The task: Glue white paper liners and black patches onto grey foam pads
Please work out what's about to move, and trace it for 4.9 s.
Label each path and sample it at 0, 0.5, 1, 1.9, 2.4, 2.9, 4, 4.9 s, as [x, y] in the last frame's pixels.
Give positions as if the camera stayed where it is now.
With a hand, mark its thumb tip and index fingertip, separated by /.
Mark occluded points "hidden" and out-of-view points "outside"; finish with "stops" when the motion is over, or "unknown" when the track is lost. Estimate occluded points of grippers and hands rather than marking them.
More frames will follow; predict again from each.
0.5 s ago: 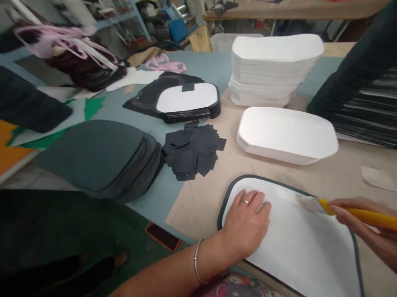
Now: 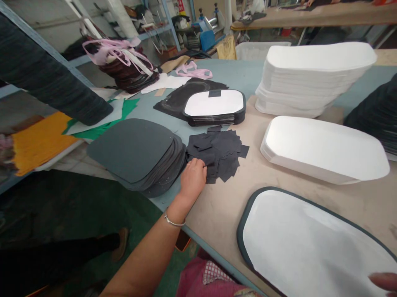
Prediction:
yellow-handled glue brush: hidden hidden outside [360, 217] [336, 212] [304, 206] [363, 235] outside
small black patch: hidden hidden [337, 255] [325, 213] [328, 222] [328, 222] hidden hidden
dark grey foam pad: [130, 148] [130, 148] [130, 148] [130, 148] [130, 148] [123, 148] [245, 220] [322, 255]
left hand: [204, 168]/[206, 170] [212, 176]/[214, 180] [300, 232]/[294, 238] [303, 209]/[295, 208] [180, 164]/[172, 155] [148, 168]/[151, 168] [200, 190]/[203, 183] [256, 208]/[243, 213]

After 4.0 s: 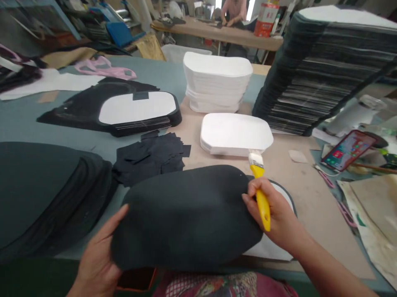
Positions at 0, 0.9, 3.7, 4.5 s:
yellow-handled glue brush: [260, 186] [313, 202] [333, 137] [212, 103]
dark grey foam pad: [188, 217] [245, 217] [249, 192] [249, 192]
left hand: [136, 210]/[144, 200] [205, 200]/[195, 211] [249, 165]/[250, 150] [254, 166]/[250, 151]
right hand: [248, 201]/[250, 198] [293, 210]/[299, 212] [320, 134]/[315, 137] [206, 105]/[207, 107]

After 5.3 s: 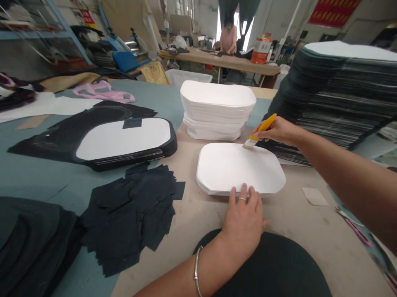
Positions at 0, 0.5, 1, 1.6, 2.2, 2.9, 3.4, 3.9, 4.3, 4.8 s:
yellow-handled glue brush: [261, 130] [297, 154] [261, 179] [299, 147] [324, 185] [321, 174] [282, 149] [250, 161] [272, 190] outside
white paper liner: [241, 167] [241, 167] [241, 167] [241, 167] [241, 167] [242, 163] [240, 157] [149, 98] [223, 114] [265, 235]
left hand: [268, 220]/[259, 195] [266, 192]/[255, 190] unknown
right hand: [253, 136]/[253, 135] [288, 153]/[293, 162] [252, 187]/[250, 186] [292, 148]/[291, 151] [314, 181]/[305, 182] [302, 173]/[303, 174] [269, 150]/[267, 151] [239, 182]/[242, 178] [247, 190]/[248, 186] [379, 281]/outside

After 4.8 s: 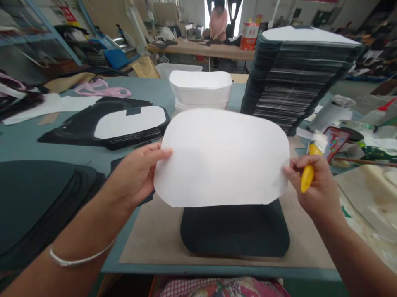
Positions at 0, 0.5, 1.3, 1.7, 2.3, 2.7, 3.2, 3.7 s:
yellow-handled glue brush: [312, 161] [312, 215] [300, 211] [297, 208] stops
white paper liner: [223, 158] [236, 219] [235, 218] [230, 217] [232, 213] [235, 213] [238, 214] [235, 218]
left hand: [177, 154]/[176, 147] [190, 204]/[182, 212] [194, 201]/[188, 210] [193, 203]/[186, 210] [195, 203]/[188, 207] [194, 203]/[189, 208] [193, 204]/[190, 210] [213, 201]/[205, 187]
right hand: [282, 171]/[296, 168] [288, 222]/[297, 223] [280, 218]/[287, 218] [280, 216]/[284, 217] [283, 214]/[283, 209] [283, 216]/[287, 214] [282, 218]/[289, 216] [281, 219]/[286, 216]

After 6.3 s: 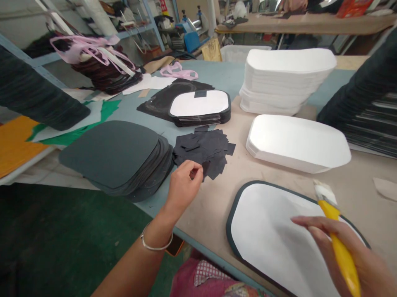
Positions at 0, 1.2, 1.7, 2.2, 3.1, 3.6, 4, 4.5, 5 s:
yellow-handled glue brush: [335, 233] [329, 200] [392, 231] [346, 212] [200, 152] outside outside outside outside
dark grey foam pad: [110, 153] [110, 153] [110, 153] [112, 148] [162, 155] [306, 198] [297, 243] [293, 237] [296, 237]
left hand: [200, 170]/[203, 173] [284, 197]/[290, 186] [216, 167]/[212, 157] [133, 165]/[136, 169] [150, 187]/[170, 192] [228, 177]/[223, 173] [247, 203]/[235, 209] [245, 195]/[234, 200] [266, 182]/[267, 175]
right hand: [309, 235]/[302, 225] [310, 207]/[310, 205] [339, 225]/[351, 229] unknown

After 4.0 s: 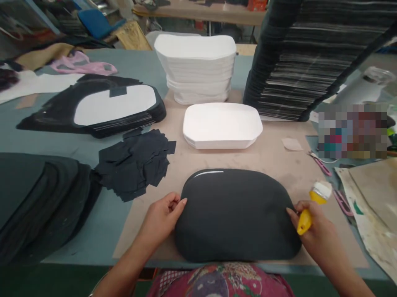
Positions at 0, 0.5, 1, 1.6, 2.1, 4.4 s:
yellow-handled glue brush: [313, 206] [308, 205] [306, 214] [213, 105] [189, 98] [273, 88]
dark grey foam pad: [237, 215] [234, 211] [233, 212] [231, 196] stops
left hand: [189, 200]/[181, 211] [188, 192]/[180, 202] [204, 173]/[208, 165] [237, 157]/[235, 139] [238, 156]/[233, 142] [223, 143]/[224, 133]
right hand: [287, 212]/[296, 213] [283, 211]/[293, 212] [282, 218]/[290, 218] [201, 111]/[209, 113] [179, 101]/[184, 103] [263, 89]/[265, 88]

